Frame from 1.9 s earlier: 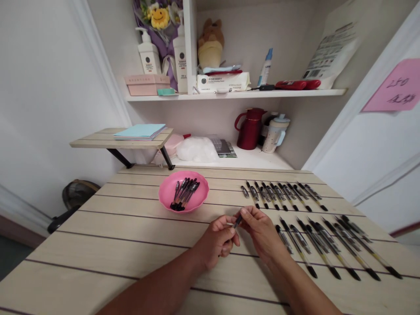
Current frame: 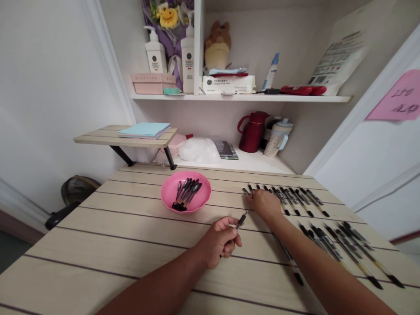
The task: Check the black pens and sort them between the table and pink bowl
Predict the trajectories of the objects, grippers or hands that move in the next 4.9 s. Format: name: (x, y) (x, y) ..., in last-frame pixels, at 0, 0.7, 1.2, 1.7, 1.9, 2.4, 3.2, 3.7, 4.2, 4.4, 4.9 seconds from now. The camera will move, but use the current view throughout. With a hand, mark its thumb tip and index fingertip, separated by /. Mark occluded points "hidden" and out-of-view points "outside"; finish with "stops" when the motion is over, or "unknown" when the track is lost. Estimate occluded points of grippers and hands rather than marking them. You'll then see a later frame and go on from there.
black gel pen: (239, 224) (238, 224) (226, 218) (225, 216) (239, 198) (244, 195) (247, 196) (255, 202) stops
left hand: (239, 232)/(238, 226) (239, 232)/(238, 226) (227, 218)/(227, 216) (227, 218)/(226, 213) (227, 218)/(228, 210) (229, 221)/(232, 215) (231, 222)/(234, 218) (190, 197)/(190, 200) (190, 203)/(187, 203) (188, 201)/(187, 202) (190, 188)/(189, 193)
right hand: (248, 196)/(254, 200) (249, 197)/(254, 199) (232, 236)/(235, 249) (236, 237)/(235, 239) (247, 216)/(247, 221) (250, 207)/(251, 207) (247, 210)/(250, 209) (234, 249)/(233, 252) (248, 234)/(245, 231) (251, 233)/(245, 224) (250, 227)/(246, 224)

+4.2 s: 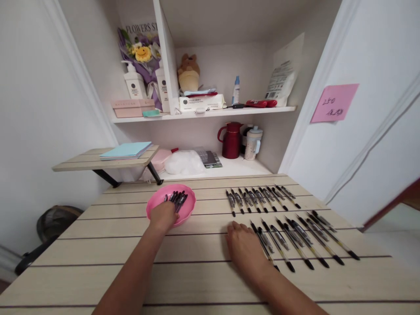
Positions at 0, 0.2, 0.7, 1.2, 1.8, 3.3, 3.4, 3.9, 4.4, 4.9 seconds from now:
black gel pen: hidden (172, 201) (178, 197) (205, 212) (226, 237) (216, 228) stops
clear and black pen cap: hidden hidden (184, 183) (209, 195) (229, 220) (225, 195) (224, 197) (224, 198) stops
left hand: (177, 217)/(174, 218) (175, 216)/(174, 216) (175, 202)/(174, 207) (206, 221)/(205, 218) (229, 244)/(229, 248) (218, 235)/(221, 227) stops
right hand: (232, 238)/(230, 236) (235, 237)/(230, 230) (234, 232)/(231, 229) (235, 233)/(230, 232) (225, 224)/(223, 234) (228, 202)/(228, 202) (227, 202)/(226, 200) (228, 198)/(227, 195) (228, 202)/(230, 201) (230, 199)/(232, 200)

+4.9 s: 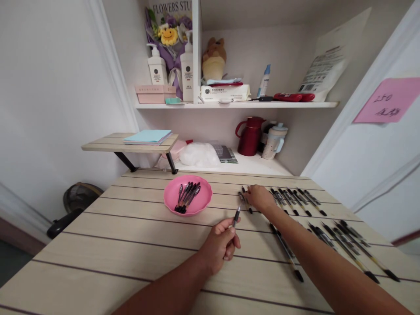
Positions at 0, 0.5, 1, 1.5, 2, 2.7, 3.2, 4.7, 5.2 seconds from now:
black gel pen: (235, 221) (233, 231) (235, 226) (237, 224) (237, 225) (237, 224) (237, 227) (232, 228) (232, 202)
left hand: (237, 229)/(240, 222) (239, 231)/(238, 223) (240, 232)/(239, 226) (240, 231)/(239, 227) (240, 230)/(240, 227) (239, 230)/(239, 228) (239, 232)/(241, 228) (237, 229)/(239, 228) (235, 202)/(234, 202)
right hand: (248, 195)/(249, 196) (235, 206)/(237, 216) (241, 209)/(239, 214) (244, 208)/(240, 214) (243, 209)/(240, 216) (245, 209)/(239, 210) (256, 200)/(253, 199) (252, 211)/(255, 218) (251, 255)/(247, 262)

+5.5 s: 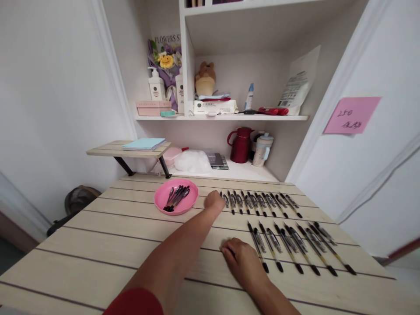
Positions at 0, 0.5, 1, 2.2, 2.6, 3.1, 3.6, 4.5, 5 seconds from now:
black gel pen: hidden hidden hidden hidden hidden hidden (175, 195) (215, 233) (229, 244)
clear and black pen cap: hidden hidden hidden hidden hidden hidden hidden (222, 218) (236, 229)
left hand: (223, 202)/(220, 199) (222, 199)/(221, 198) (222, 196)/(221, 197) (196, 226)/(198, 227) (198, 225)/(200, 228) (198, 225)/(200, 229) (180, 204)/(181, 203) (218, 236)/(211, 234) (230, 246)/(232, 242)
right hand: (226, 248)/(224, 255) (226, 247)/(224, 255) (226, 245)/(225, 254) (227, 247)/(225, 253) (227, 247)/(225, 253) (227, 247)/(225, 254) (227, 248)/(225, 254) (233, 232)/(228, 229) (230, 226)/(225, 226)

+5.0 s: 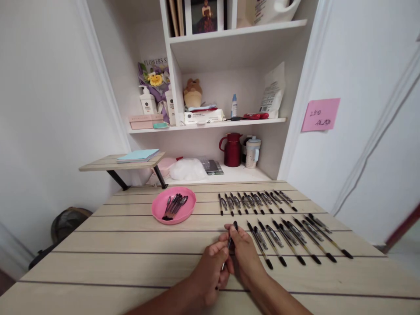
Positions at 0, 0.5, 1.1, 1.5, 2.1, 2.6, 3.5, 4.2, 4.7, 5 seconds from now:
black gel pen: (230, 245) (222, 254) stops
clear and black pen cap: (235, 227) (264, 210) (245, 236) (249, 243) stops
left hand: (232, 246)/(234, 243) (228, 248)/(231, 241) (227, 248)/(231, 242) (228, 248)/(231, 251) (231, 252)/(233, 254) (229, 249)/(233, 255) (231, 251)/(235, 255) (229, 248)/(234, 252) stops
right hand: (230, 226)/(225, 229) (261, 208)/(261, 206) (245, 239)/(248, 242) (257, 221)/(260, 231) (234, 228)/(234, 234) (231, 229)/(229, 236) (236, 226)/(234, 231) (259, 261)/(254, 261) (259, 258)/(258, 260) (260, 282)/(263, 292)

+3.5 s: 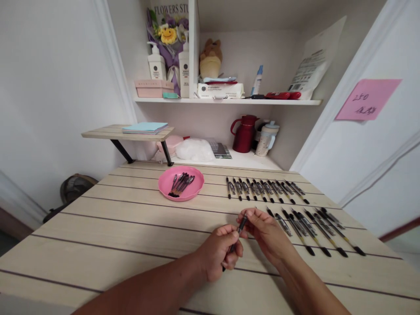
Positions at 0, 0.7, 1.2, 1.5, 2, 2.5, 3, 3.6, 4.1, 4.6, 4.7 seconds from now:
black gel pen: (236, 240) (234, 238) (234, 239) (235, 239) (245, 229) (251, 228) stops
black gel pen: hidden hidden hidden hidden hidden hidden hidden (185, 181) (224, 203) (230, 231) (231, 229)
clear and black pen cap: hidden hidden hidden hidden hidden hidden hidden hidden (229, 183) (239, 210) (242, 202)
left hand: (242, 233)/(243, 237) (239, 230)/(243, 234) (240, 230)/(243, 233) (244, 235)/(241, 233) (248, 223)/(247, 223) (249, 223)/(246, 218) (252, 226)/(250, 222) (188, 188)/(186, 188) (226, 208)/(221, 212) (235, 227)/(236, 224) (235, 232)/(238, 223)
right hand: (250, 209)/(246, 214) (267, 244)/(261, 244) (266, 241)/(264, 243) (267, 264)/(267, 272) (271, 280)/(268, 283) (272, 281)/(268, 282) (272, 281)/(269, 282) (268, 283)/(266, 279) (268, 259)/(262, 253) (233, 206)/(227, 208) (241, 202)/(232, 201)

